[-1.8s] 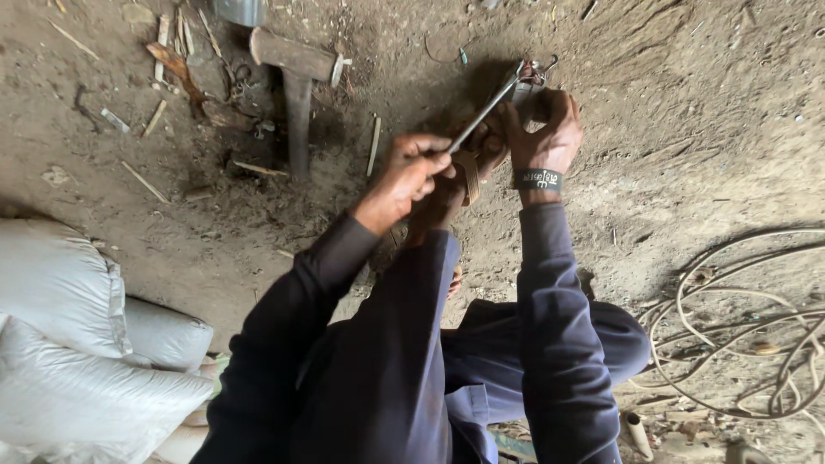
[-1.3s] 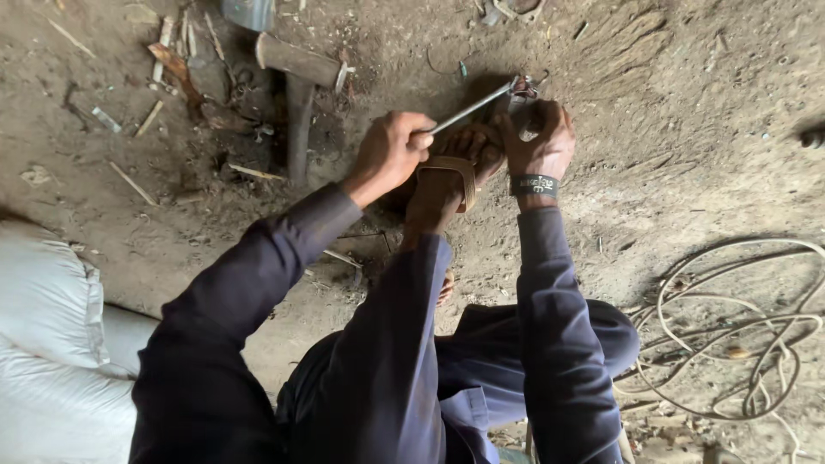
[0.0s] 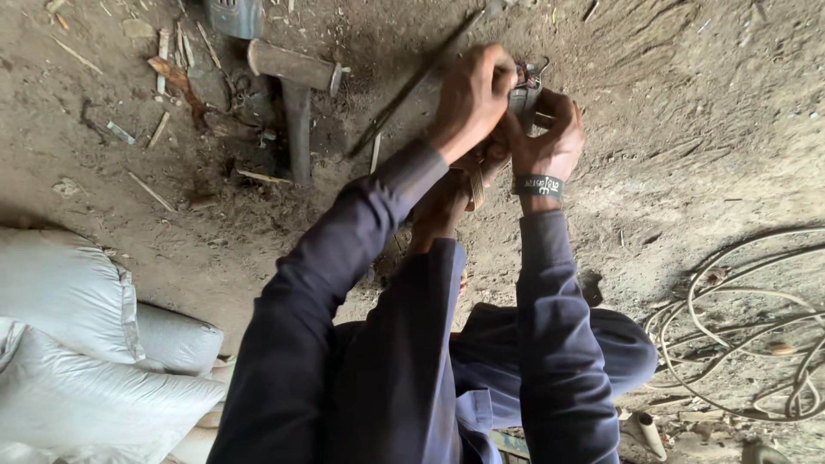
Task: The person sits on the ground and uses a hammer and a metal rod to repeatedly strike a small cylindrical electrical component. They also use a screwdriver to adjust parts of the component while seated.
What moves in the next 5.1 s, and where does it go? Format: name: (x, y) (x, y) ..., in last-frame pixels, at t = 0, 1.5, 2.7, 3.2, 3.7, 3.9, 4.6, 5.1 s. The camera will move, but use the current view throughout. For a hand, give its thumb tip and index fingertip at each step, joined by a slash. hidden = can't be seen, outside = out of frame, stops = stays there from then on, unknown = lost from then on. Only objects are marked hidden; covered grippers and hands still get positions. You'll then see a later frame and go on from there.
long metal rod with flared end: (416, 82) (416, 82) (416, 82) (410, 88) (431, 111) (445, 121) stops
small cylindrical motor stator: (525, 95) (529, 86) (551, 109) (571, 108) (554, 113) (554, 112) (544, 110) (544, 108)
left hand: (516, 66)/(511, 66) (452, 102)/(448, 91) (557, 145)/(532, 102) (455, 102)/(435, 68) (419, 120)/(426, 101) (432, 124)/(458, 104) (461, 120)/(477, 95) (461, 122)/(473, 97)
right hand: (500, 110)/(539, 98) (502, 87)/(550, 79) (579, 124)/(581, 109) (548, 118)/(593, 111) (528, 123)/(588, 107) (524, 115)/(587, 105) (511, 120)/(582, 99) (511, 120)/(580, 97)

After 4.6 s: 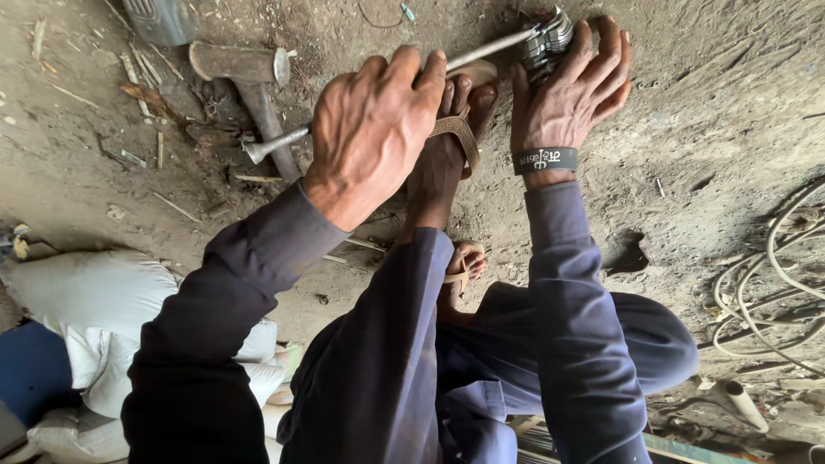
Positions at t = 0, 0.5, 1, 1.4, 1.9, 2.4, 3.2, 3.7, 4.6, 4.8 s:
long metal rod with flared end: (397, 89) (400, 95) (422, 109) (428, 75) (446, 107) (438, 126) (408, 115) (423, 85) (329, 25) (329, 25)
small cylindrical motor stator: (547, 45) (545, 43) (544, 43) (553, 37) (557, 50) (576, 66) (557, 49) (563, 43) (635, 124) (640, 132)
left hand: (418, 83)/(431, 48) (418, 86)/(425, 52) (436, 103)/(440, 73) (445, 70)/(444, 51) (446, 114)/(450, 96) (429, 145)/(443, 114) (452, 109)/(425, 78) (436, 88)/(436, 98) (322, 85)/(266, 50) (307, 109)/(240, 83)
right hand: (510, 66)/(591, 20) (509, 66)/(587, 19) (507, 55)/(586, 24) (523, 49)/(593, 27) (529, 64)/(596, 27) (548, 84)/(613, 42) (533, 65)/(600, 29) (530, 52)/(600, 23) (590, 149)/(646, 105) (605, 160)/(663, 110)

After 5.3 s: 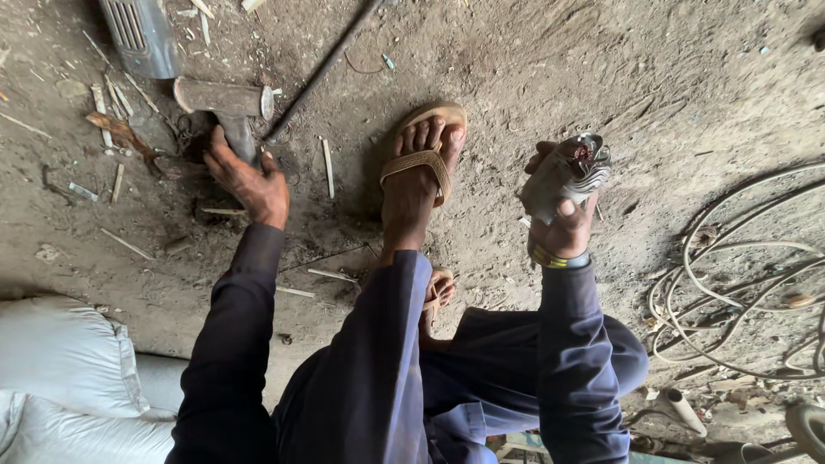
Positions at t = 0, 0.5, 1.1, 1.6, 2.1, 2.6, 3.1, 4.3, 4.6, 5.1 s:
long metal rod with flared end: (322, 68) (322, 68) (322, 68) (356, 92) (387, 113) (415, 133) (461, 177) (781, 308) (746, 272) (657, 166)
small cylindrical motor stator: (566, 177) (562, 177) (542, 161) (538, 129) (535, 138) (542, 138) (558, 123) stops
heavy metal hammer: (231, 116) (230, 115) (228, 115) (228, 115) (228, 115) (228, 115) (228, 115) (228, 115) (227, 111) (211, 110)
left hand: (266, 157)/(215, 128) (263, 159)/(219, 127) (302, 140)/(278, 117) (320, 117)/(306, 93) (295, 102)/(292, 90) (381, 152)/(393, 127) (435, 202)/(453, 161) (261, 168)/(218, 139) (284, 141)/(217, 112) (258, 140)/(187, 119)
right hand: (562, 203)/(561, 145) (581, 204)/(551, 152) (525, 190)/(534, 138) (529, 150)/(563, 120) (550, 128)/(570, 119) (537, 133)/(590, 125) (481, 151)/(488, 136) (800, 286)/(791, 215) (779, 242)/(795, 200) (703, 257)/(689, 234)

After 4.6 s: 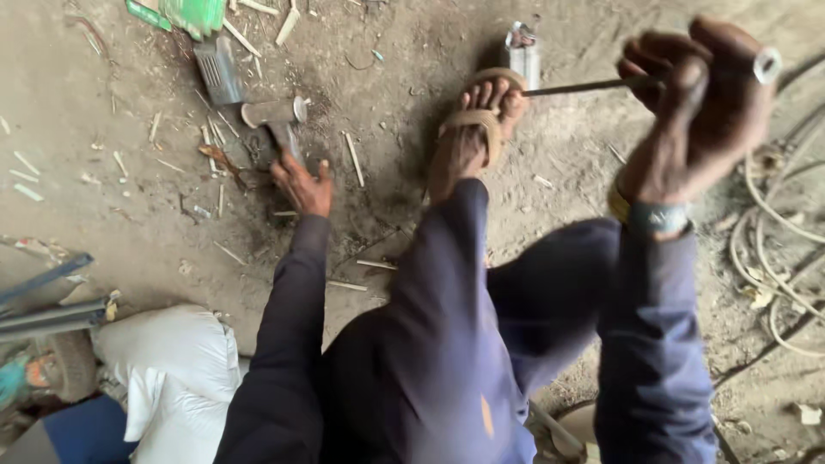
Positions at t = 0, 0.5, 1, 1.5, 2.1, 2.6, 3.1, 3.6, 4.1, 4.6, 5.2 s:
long metal rod with flared end: (642, 81) (596, 69) (607, 101) (567, 83) (506, 109) (507, 110) (509, 107) (510, 107) (493, 116) (514, 113) (493, 100)
heavy metal hammer: (277, 124) (273, 132) (271, 133) (393, 132) (358, 182) (361, 187) (362, 186) (368, 185) (387, 195) (439, 251) (357, 275)
left hand: (328, 151)/(279, 135) (313, 159)/(263, 148) (293, 155)/(259, 144) (387, 171)/(378, 153) (351, 219)/(336, 186) (351, 225)/(335, 190) (353, 221)/(340, 188) (361, 221)/(346, 188) (382, 220)/(365, 188) (426, 255)/(427, 206) (364, 271)/(367, 228)
right hand: (704, 61)/(714, 19) (690, 135)/(674, 120) (697, 144)/(680, 131) (558, 123)/(576, 117) (463, 162)/(461, 125) (466, 161)/(463, 125) (466, 162)/(463, 122) (466, 160)/(465, 124) (482, 155)/(475, 113) (502, 131)/(500, 97) (472, 133)/(461, 103)

